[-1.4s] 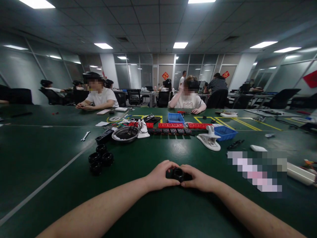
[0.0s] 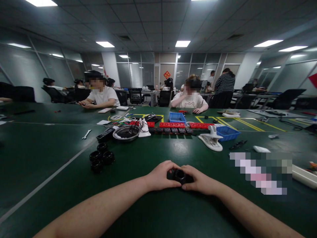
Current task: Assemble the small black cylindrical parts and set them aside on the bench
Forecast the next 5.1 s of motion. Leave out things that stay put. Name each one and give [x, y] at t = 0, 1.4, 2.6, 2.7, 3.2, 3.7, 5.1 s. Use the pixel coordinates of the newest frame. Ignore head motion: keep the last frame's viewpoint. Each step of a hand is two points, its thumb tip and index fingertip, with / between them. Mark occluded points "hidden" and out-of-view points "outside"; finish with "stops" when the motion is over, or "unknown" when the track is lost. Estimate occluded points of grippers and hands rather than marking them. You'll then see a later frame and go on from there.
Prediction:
right hand: [183, 189]/[178, 178] [183, 189]/[179, 180] [177, 189]/[177, 172] [180, 191]/[176, 173] [184, 186]/[179, 179] [177, 184]/[183, 176] [178, 184]/[182, 176]

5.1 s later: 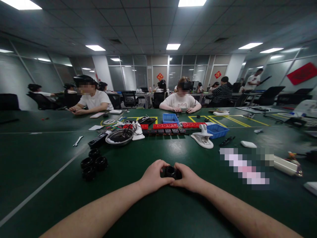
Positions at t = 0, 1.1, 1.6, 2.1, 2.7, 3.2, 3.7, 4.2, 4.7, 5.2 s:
left hand: [173, 181]/[170, 170] [172, 183]/[172, 170] [174, 182]/[169, 170] [172, 184]/[172, 170] [173, 182]/[169, 170] [172, 184]/[173, 170] [173, 185]/[172, 171] [173, 184]/[170, 171] [174, 186]/[172, 172] [175, 187]/[170, 173]

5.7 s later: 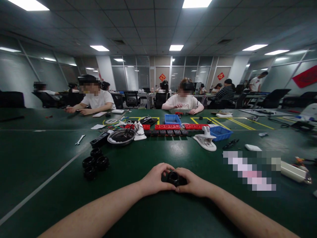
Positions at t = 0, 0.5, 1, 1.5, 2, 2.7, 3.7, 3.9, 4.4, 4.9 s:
right hand: [176, 192]/[171, 179] [178, 193]/[175, 183] [171, 188]/[173, 174] [178, 189]/[173, 181] [173, 185]/[178, 178] [176, 188]/[173, 179] [175, 190]/[170, 176] [176, 188]/[172, 178] [174, 186]/[177, 177] [174, 188]/[171, 176]

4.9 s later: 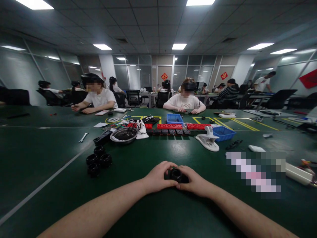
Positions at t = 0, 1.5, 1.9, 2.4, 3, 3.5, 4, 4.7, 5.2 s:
right hand: [177, 187]/[173, 175] [178, 186]/[174, 176] [178, 187]/[177, 177] [174, 187]/[175, 171] [179, 186]/[176, 178] [174, 183]/[180, 176] [180, 187]/[175, 178] [175, 184]/[180, 178] [177, 187]/[173, 171]

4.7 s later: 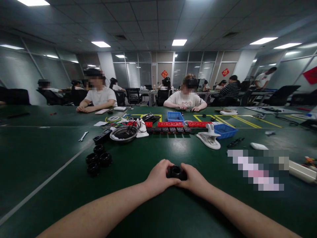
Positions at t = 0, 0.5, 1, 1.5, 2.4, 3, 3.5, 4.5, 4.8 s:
right hand: [176, 183]/[181, 176] [178, 185]/[174, 170] [180, 185]/[176, 176] [175, 179]/[180, 175] [178, 185]/[177, 177] [176, 185]/[181, 176] [176, 186]/[174, 170] [179, 188]/[182, 178] [174, 182]/[179, 175]

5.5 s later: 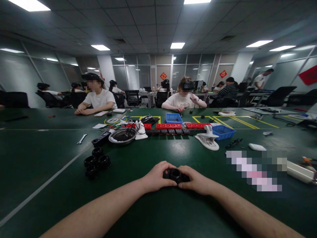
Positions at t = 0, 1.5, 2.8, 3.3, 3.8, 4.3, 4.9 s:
black cylindrical threaded body: [175, 175] [174, 175] [173, 184] [190, 199] [210, 156] [209, 155] [208, 155]
black ring nut: [175, 174] [175, 172] [183, 171] [183, 171] [183, 171] [183, 171] [184, 178]
left hand: [177, 185]/[177, 171] [179, 187]/[173, 173] [175, 198]/[172, 182] [182, 218]/[181, 193] [183, 210]/[182, 191] [181, 199]/[175, 193] [178, 195]/[168, 194]
right hand: [179, 186]/[174, 178] [174, 182]/[172, 165] [182, 198]/[180, 183] [193, 212]/[191, 195] [211, 161]/[212, 155] [211, 154]/[216, 149] [185, 184]/[183, 174]

